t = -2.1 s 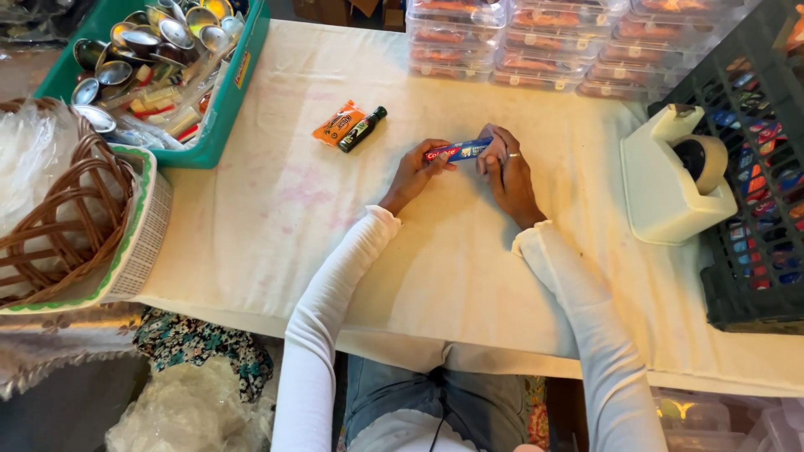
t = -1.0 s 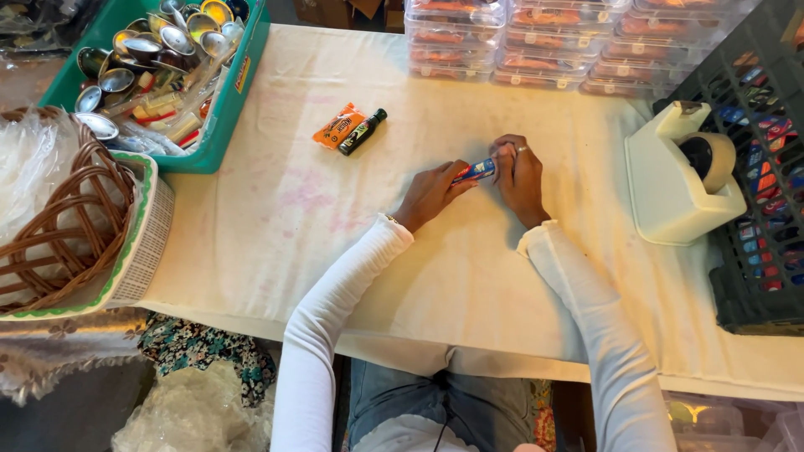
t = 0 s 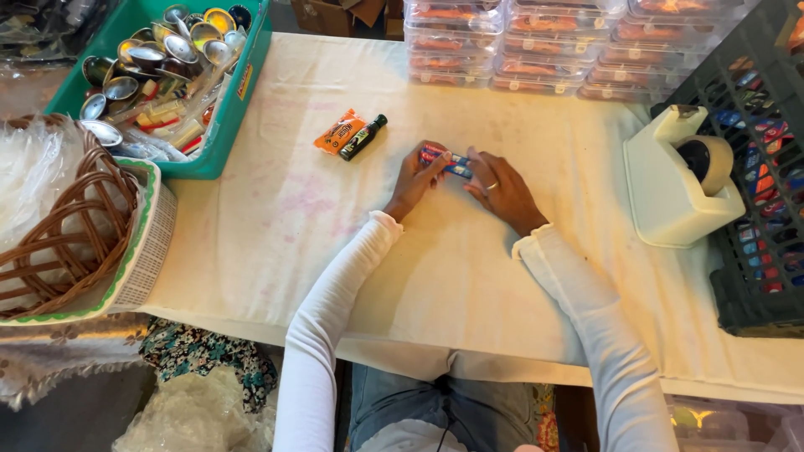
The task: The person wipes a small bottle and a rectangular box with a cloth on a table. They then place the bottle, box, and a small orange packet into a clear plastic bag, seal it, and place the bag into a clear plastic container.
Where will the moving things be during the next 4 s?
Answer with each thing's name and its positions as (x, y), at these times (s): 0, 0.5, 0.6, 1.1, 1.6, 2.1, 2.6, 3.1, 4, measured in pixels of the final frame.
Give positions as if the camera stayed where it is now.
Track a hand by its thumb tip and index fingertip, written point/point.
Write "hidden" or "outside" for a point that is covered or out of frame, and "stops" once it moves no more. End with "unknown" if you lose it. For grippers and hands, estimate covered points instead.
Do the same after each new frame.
blue and red toothpaste box: (448, 162) (445, 146) (442, 147) (455, 143) (496, 176) (469, 135) (484, 155) (493, 175) (471, 165)
pinkish-brown cloth: (479, 173) (482, 165) (475, 166) (484, 158) (503, 155) (466, 170) (490, 157) (516, 152) (492, 161)
left hand: (446, 155)/(447, 154) (453, 157)/(451, 144) (456, 159)/(460, 150) (456, 165)/(441, 129) (484, 209)/(492, 167) (457, 176)/(455, 142) (478, 195)/(469, 177) (484, 202)/(486, 180) (477, 193)/(463, 154)
right hand: (463, 185)/(472, 161) (467, 162)/(484, 154) (462, 166)/(474, 157) (514, 149)/(486, 139) (511, 149)/(516, 142) (462, 173)/(485, 133) (489, 155)/(479, 150) (525, 146)/(525, 130) (485, 155)/(482, 152)

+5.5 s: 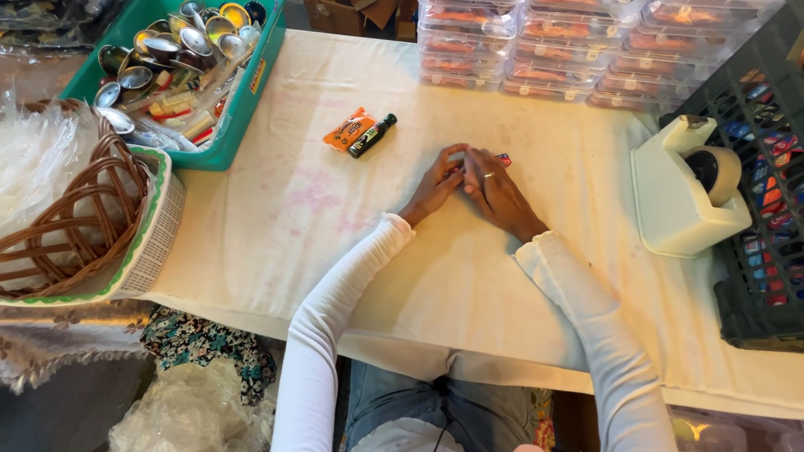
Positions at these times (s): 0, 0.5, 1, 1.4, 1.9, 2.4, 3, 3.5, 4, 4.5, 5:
pinkish-brown cloth: (472, 168) (483, 160) (492, 150) (487, 149) (468, 159) (471, 156) (472, 156) (493, 152) (500, 149) (491, 148) (474, 153)
left hand: (462, 172)/(466, 148) (464, 174)/(464, 159) (465, 167)/(466, 155) (462, 162)/(460, 153) (466, 168)/(466, 164) (463, 167)/(459, 143) (463, 166)/(456, 141) (466, 168)/(462, 153) (461, 162)/(462, 150) (462, 165)/(452, 141) (463, 162)/(455, 170)
right hand: (465, 185)/(474, 150) (486, 167)/(483, 149) (494, 157)/(496, 137) (498, 151)/(489, 145) (473, 174)/(466, 151) (474, 173)/(470, 148) (475, 171)/(471, 157) (499, 159)/(497, 141) (504, 162)/(502, 137) (496, 162)/(488, 145) (479, 167)/(472, 147)

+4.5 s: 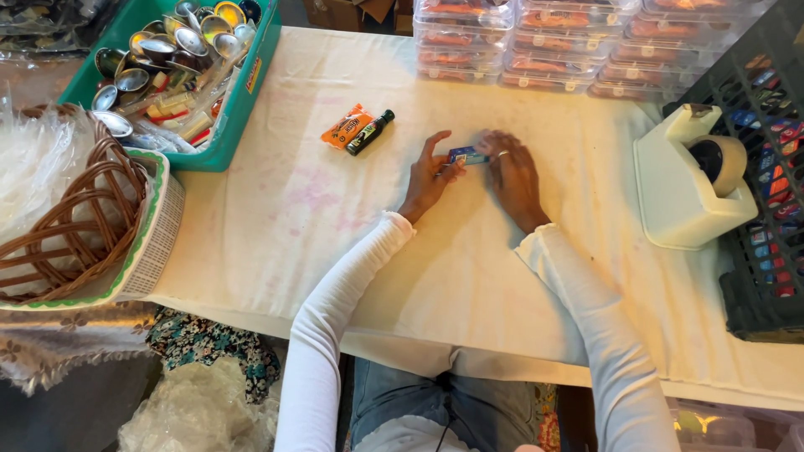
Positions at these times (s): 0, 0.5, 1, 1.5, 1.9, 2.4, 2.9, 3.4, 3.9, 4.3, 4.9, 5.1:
pinkish-brown cloth: (490, 144) (473, 150) (473, 152) (472, 155) (470, 155) (497, 150) (502, 153) (509, 151) (502, 155) (477, 160) stops
left hand: (462, 162)/(451, 137) (462, 159)/(455, 167) (462, 169)/(459, 153) (463, 177)/(460, 154) (460, 161)/(458, 143) (437, 144)/(443, 140) (445, 149)/(458, 151) (457, 161)/(466, 161) (470, 176)/(469, 157) (470, 174)/(461, 155) (466, 174)/(466, 154) (460, 171)/(460, 149)
right hand: (496, 158)/(487, 141) (478, 164)/(471, 143) (482, 164)/(476, 151) (474, 166)/(467, 151) (476, 170)/(475, 166) (498, 150)/(501, 132) (498, 163)/(510, 136) (507, 156)/(516, 137) (501, 151)/(497, 155) (475, 167)/(474, 149) (472, 175)/(470, 146) (476, 172)/(478, 150)

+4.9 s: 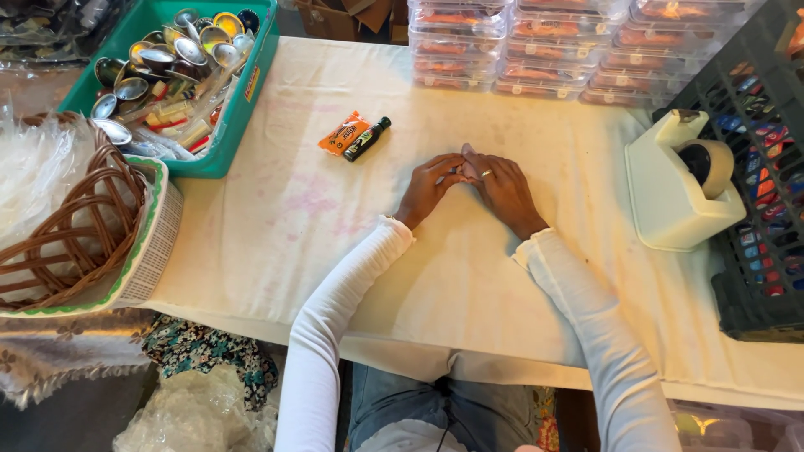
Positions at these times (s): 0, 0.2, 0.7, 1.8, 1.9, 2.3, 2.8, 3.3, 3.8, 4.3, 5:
blue and red toothpaste box: (459, 171) (459, 167) (452, 165) (462, 161) (458, 163) (468, 160) (460, 165) (462, 165) (469, 171) (457, 157) (453, 148)
pinkish-brown cloth: (470, 161) (473, 163) (461, 161) (486, 152) (469, 152) (494, 148) (472, 152) (477, 155) (483, 170) (482, 172) (480, 175)
left hand: (464, 178)/(464, 158) (457, 175)/(457, 153) (454, 165)/(456, 155) (450, 157)/(453, 158) (455, 162)/(457, 158) (459, 169)/(457, 147) (455, 165)/(454, 164) (459, 170)/(464, 156) (469, 181)/(474, 160) (456, 164)/(450, 141) (460, 165)/(460, 147)
right hand: (469, 179)/(468, 150) (474, 175)/(475, 155) (463, 186)/(460, 155) (490, 163)/(487, 147) (474, 174)/(470, 148) (495, 158)/(496, 138) (477, 174)/(477, 164) (473, 172)/(473, 143) (479, 172)/(480, 153) (467, 182)/(474, 161) (472, 169)/(478, 157)

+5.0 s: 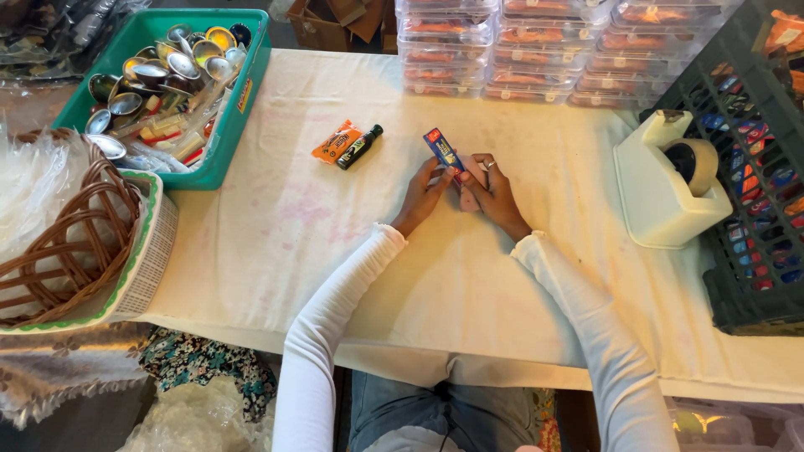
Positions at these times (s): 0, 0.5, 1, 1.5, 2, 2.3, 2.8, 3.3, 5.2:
blue and red toothpaste box: (445, 153) (457, 158) (461, 174) (468, 180) (454, 174) (449, 171) (454, 176) (391, 143) (448, 165)
pinkish-brown cloth: (472, 180) (457, 158) (468, 167) (478, 184) (474, 184) (474, 183) (484, 178) (516, 161) (576, 149)
left hand: (452, 170)/(452, 153) (438, 163)/(454, 170) (456, 178)/(461, 173) (459, 189)/(468, 175) (452, 175)/(451, 162) (443, 168)/(444, 165) (459, 185)/(451, 167) (396, 153)/(378, 144) unknown
right hand: (464, 174)/(470, 162) (453, 183)/(453, 156) (461, 177)/(467, 150) (465, 192)/(480, 169) (462, 188)/(477, 164) (471, 182)/(479, 162) (486, 171)/(488, 158) (526, 150)/(537, 140) (492, 167)/(498, 156)

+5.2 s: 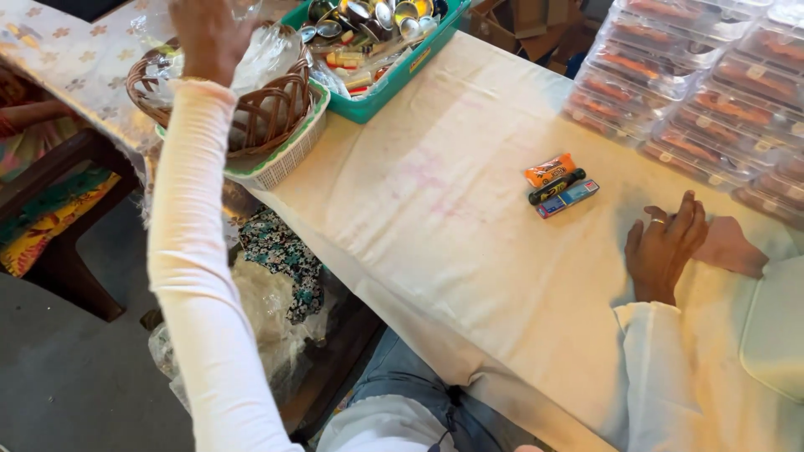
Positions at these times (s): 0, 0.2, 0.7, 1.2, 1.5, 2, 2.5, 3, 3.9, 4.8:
clear plastic bag: hidden (209, 29) (430, 17) (569, 212) (597, 206) (598, 218) (601, 233) (602, 231) (598, 229) (589, 211)
right hand: (637, 223)/(650, 216) (635, 225)/(646, 216) (642, 222)/(660, 209) (649, 228)/(628, 203) (626, 225)/(634, 217) (637, 223)/(663, 215) (639, 224)/(651, 217) (627, 224)/(632, 219) (627, 220)/(631, 218) (653, 218)/(654, 221)

